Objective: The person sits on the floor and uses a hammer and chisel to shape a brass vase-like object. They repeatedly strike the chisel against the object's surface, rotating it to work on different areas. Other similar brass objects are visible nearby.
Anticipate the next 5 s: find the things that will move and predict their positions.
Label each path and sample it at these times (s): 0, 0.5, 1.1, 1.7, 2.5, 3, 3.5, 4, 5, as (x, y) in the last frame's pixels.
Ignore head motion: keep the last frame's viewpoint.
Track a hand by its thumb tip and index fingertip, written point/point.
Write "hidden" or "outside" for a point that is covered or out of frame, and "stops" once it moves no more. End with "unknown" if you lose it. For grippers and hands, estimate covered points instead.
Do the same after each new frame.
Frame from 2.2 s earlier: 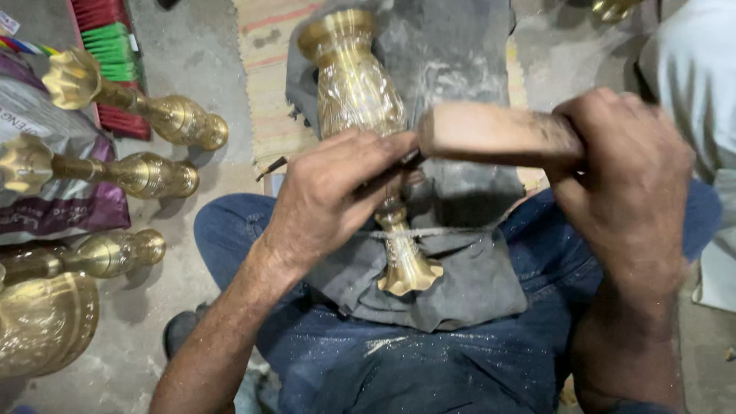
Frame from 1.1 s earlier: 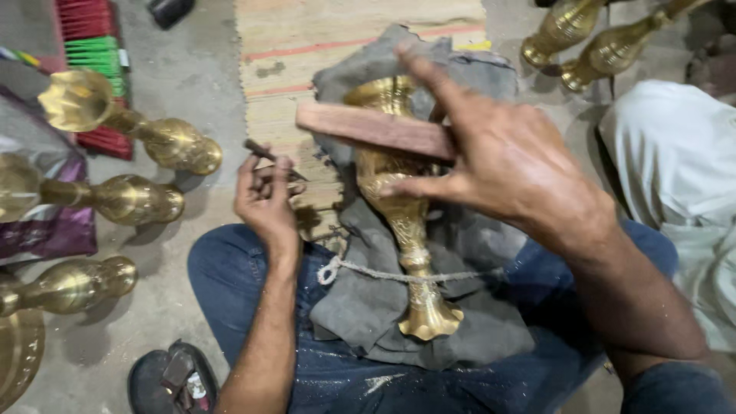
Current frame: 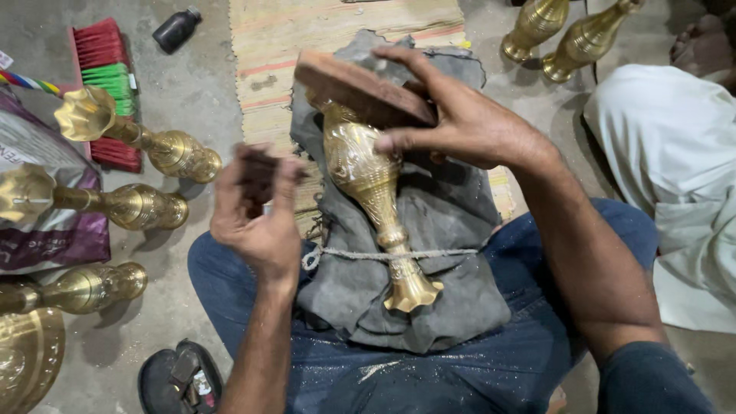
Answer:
wooden striking block: (370, 92) (428, 95) (455, 136) (501, 110) (513, 117) (483, 113) (445, 122) (476, 109) (436, 118)
metal chisel: (267, 167) (399, 160) (405, 160) (411, 159) (413, 156) (416, 162) (418, 168) stops
engraved brass vase: (370, 184) (386, 197) stops
left hand: (287, 165)/(264, 146) (408, 181)/(400, 143) (410, 194)/(404, 174) (412, 186)/(407, 147) (414, 187)/(406, 154) (417, 192)/(409, 157) (417, 195)/(407, 167) (422, 193)/(414, 160) (421, 197)/(413, 168)
right hand: (385, 158)/(379, 55) (475, 133)/(473, 89) (496, 130)/(513, 108) (486, 127)/(510, 119) (488, 127)/(499, 116) (477, 134)/(503, 131) (484, 131)/(507, 131) (481, 130)/(495, 117) (469, 134)/(488, 132)

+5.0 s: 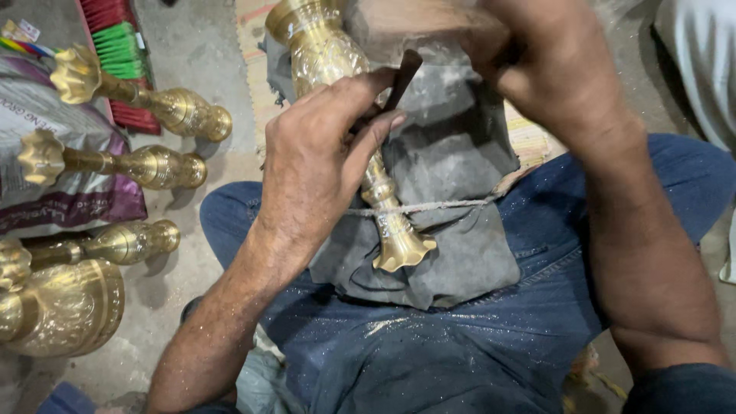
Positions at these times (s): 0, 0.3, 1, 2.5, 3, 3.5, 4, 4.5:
wooden striking block: (431, 23) (449, 11) (514, 31) (525, 37) (523, 45) (447, 56) (466, 40) (537, 53)
metal chisel: (400, 83) (402, 85) (403, 86) (400, 96) (400, 103) (397, 110) (399, 112) (399, 117)
left hand: (401, 123)/(387, 87) (400, 123)/(391, 78) (404, 123)/(390, 76) (398, 133)/(387, 82) (399, 140)/(388, 98) (399, 134)/(386, 102) (397, 149)/(388, 98) (393, 152)/(382, 114)
right hand: (474, 41)/(497, 35) (477, 40)/(491, 21) (494, 39)/(496, 57) (500, 43)/(523, 39) (499, 58)/(507, 52) (505, 42)/(509, 55) (502, 59)/(511, 58) (512, 61)/(520, 63)

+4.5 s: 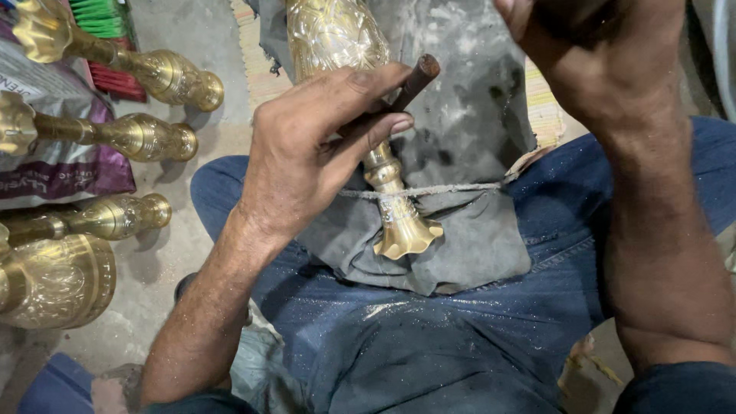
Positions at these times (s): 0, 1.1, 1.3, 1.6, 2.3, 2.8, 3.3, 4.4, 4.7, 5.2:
wooden striking block: (569, 17) (571, 17) (541, 22) outside outside outside (331, 6) outside outside outside
metal chisel: (412, 86) (411, 101) (412, 99) (282, 110) (255, 143) (312, 107) (305, 118) (310, 91) (321, 92) (325, 85)
left hand: (403, 128)/(392, 82) (399, 135)/(390, 98) (394, 142)/(395, 92) (320, 111)/(299, 69) (278, 152)/(253, 127) (346, 102)/(302, 63) (336, 110)/(305, 92) (344, 108)/(304, 79) (349, 104)/(310, 76) (351, 102)/(315, 62)
right hand: (539, 26)/(549, 29) (532, 34)/(537, 11) (526, 48)/(547, 1) (477, 68)/outside (378, 92)/outside (407, 54)/outside outside outside outside outside

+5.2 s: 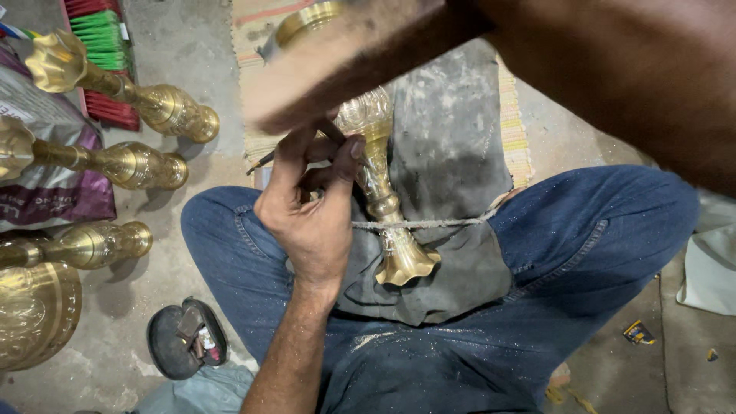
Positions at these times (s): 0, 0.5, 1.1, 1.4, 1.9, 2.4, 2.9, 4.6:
wooden striking block: (362, 60) (305, 25) (345, 72) (326, 35) (374, 80) (304, 66) (313, 55) (377, 97)
left hand: (353, 147)/(325, 112) (356, 155)/(326, 125) (362, 156)/(329, 127) (360, 154)/(326, 126) (360, 155)/(326, 133) (365, 159)/(335, 139) (368, 156)/(338, 135) (369, 164)/(342, 143)
right hand: (465, 66)/(467, 22) (465, 68)/(472, 28) (465, 80)/(479, 42) (468, 86)/(483, 52) (471, 82)/(491, 49) (474, 80)/(496, 45) (474, 88)/(492, 53) (495, 81)/(499, 43)

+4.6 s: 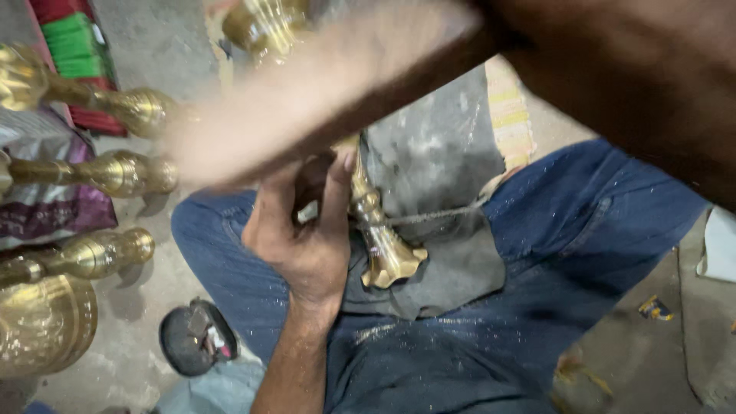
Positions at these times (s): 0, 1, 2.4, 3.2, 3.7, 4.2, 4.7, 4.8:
wooden striking block: (339, 92) (384, 99) outside outside outside outside outside outside
metal chisel: hidden hidden (355, 258) (426, 301) (343, 255) hidden hidden hidden
engraved brass vase: (345, 149) (345, 149) (313, 122) (310, 125) (321, 121) (315, 127) (327, 141) (314, 143)
white rope loop: (414, 217) (414, 217) (387, 238) (392, 265) (390, 263) (354, 242) stops
left hand: (343, 163)/(308, 145) (344, 164)/(305, 144) (385, 260)/(379, 252) (438, 307)/(423, 288) (352, 257)/(356, 226) (371, 257)/(412, 223) (397, 261)/(410, 235) (393, 267)/(405, 242)
right hand: (468, 62)/(469, 17) (476, 19)/outside (308, 90)/outside (305, 77)/outside (343, 62)/outside (357, 67)/outside (375, 84)/outside (363, 82)/outside

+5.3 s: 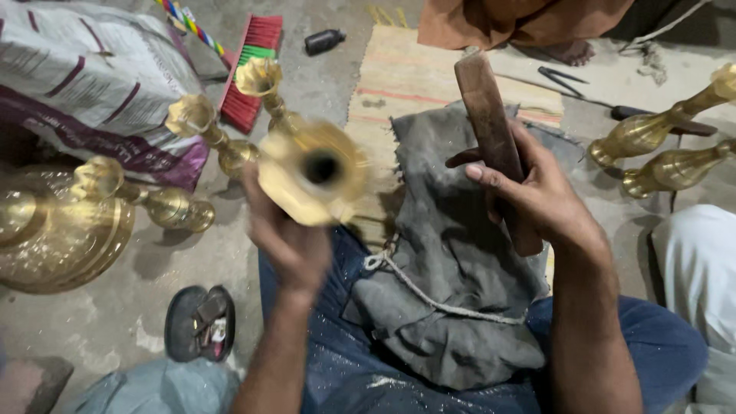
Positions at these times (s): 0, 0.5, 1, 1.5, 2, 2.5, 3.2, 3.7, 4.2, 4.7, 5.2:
wooden striking block: (495, 144) (485, 143) (486, 145) (487, 144) (483, 107) (507, 132) (567, 286) (553, 279) (539, 264) (533, 247) (528, 386)
metal chisel: hidden (224, 140) (236, 154) (176, 180) (117, 206) (233, 234) (433, 281) hidden hidden hidden hidden
engraved brass vase: (308, 178) (258, 133) (265, 152) (277, 160) stops
engraved brass vase: (155, 202) (155, 202) (155, 202) (155, 202) (160, 199) (298, 227) (494, 209) (495, 212) (498, 204) stops
left hand: (306, 198)/(262, 161) (249, 116)/(221, 97) (260, 130)/(237, 121) (161, 204)/(146, 221) (151, 175)/(117, 180) (294, 270)/(279, 257) (442, 292)/(482, 275) (433, 292)/(458, 269) (432, 278)/(452, 255) (438, 262)/(448, 241) (447, 266)/(456, 239)
right hand: (472, 175)/(482, 120) (459, 161)/(459, 136) (458, 160)/(460, 137) (459, 159)/(464, 133) (480, 158)/(502, 110) (506, 183)/(527, 133) (533, 285)/(578, 277) (531, 292)/(572, 282) (518, 290)/(559, 272) (517, 276)/(562, 252) outside/(555, 404)

